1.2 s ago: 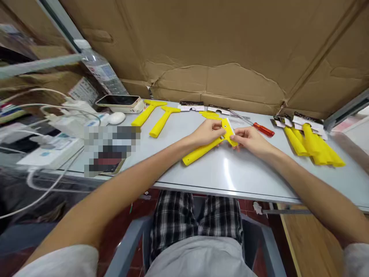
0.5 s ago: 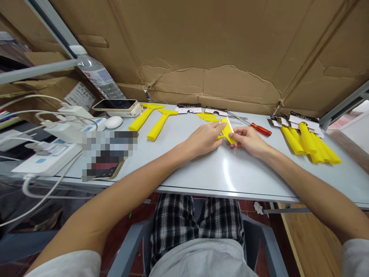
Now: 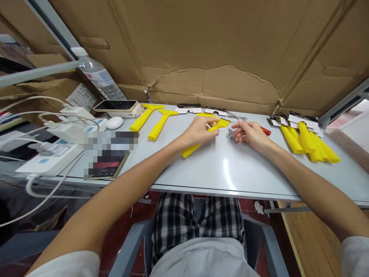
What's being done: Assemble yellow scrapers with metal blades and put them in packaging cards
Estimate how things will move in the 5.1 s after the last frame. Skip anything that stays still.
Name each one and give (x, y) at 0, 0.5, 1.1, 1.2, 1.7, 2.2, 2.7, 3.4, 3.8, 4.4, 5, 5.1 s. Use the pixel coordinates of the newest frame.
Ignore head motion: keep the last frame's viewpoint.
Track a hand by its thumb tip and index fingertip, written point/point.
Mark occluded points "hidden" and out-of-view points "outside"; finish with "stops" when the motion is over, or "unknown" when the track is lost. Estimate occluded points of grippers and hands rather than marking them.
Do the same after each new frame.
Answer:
yellow plastic scraper: (205, 136) (206, 137) (206, 136) (206, 137) (207, 138) (208, 140) (210, 142) (210, 143) (210, 143) (210, 142) (204, 133) (204, 133)
small metal screw: hidden hidden hidden hidden (236, 126) (234, 127) (231, 128) (231, 129) (231, 129) (234, 127) (220, 119) (220, 119)
left hand: (217, 132)/(220, 126) (221, 132)/(217, 132) (216, 130)/(215, 130) (217, 131)/(216, 131) (219, 132)/(218, 130) (221, 134)/(221, 132) (223, 135)/(222, 136) (224, 134)/(223, 137) (222, 135)/(223, 138) (222, 134)/(222, 135) (212, 125)/(211, 123) (213, 124)/(211, 123)
right hand: (235, 119)/(232, 129) (235, 137)/(231, 136) (232, 141)/(231, 142) (233, 141)/(231, 141) (236, 125)/(235, 126) (234, 126)/(233, 126) (231, 129)/(229, 129) (233, 129)/(231, 128) (232, 129)/(231, 130) (234, 125)/(234, 128) (253, 130)/(257, 122) (256, 132)/(258, 122)

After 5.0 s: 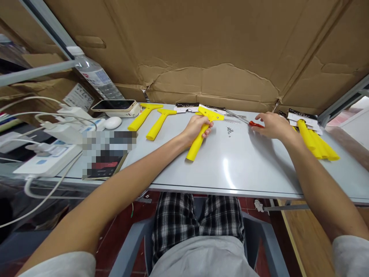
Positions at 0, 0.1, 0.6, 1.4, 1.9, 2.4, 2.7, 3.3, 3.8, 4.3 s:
red-handled screwdriver: (248, 122) (248, 123) (254, 97) (261, 103) (259, 105) (259, 106) (260, 106) stops
right hand: (253, 128)/(256, 120) (255, 131)/(258, 121) (265, 107)/(261, 100) (277, 97)/(288, 92) (275, 99)/(288, 93) (274, 99)/(288, 93) (274, 99)/(289, 93) (274, 98)/(289, 93) (277, 98)/(292, 93) (279, 97)/(292, 92)

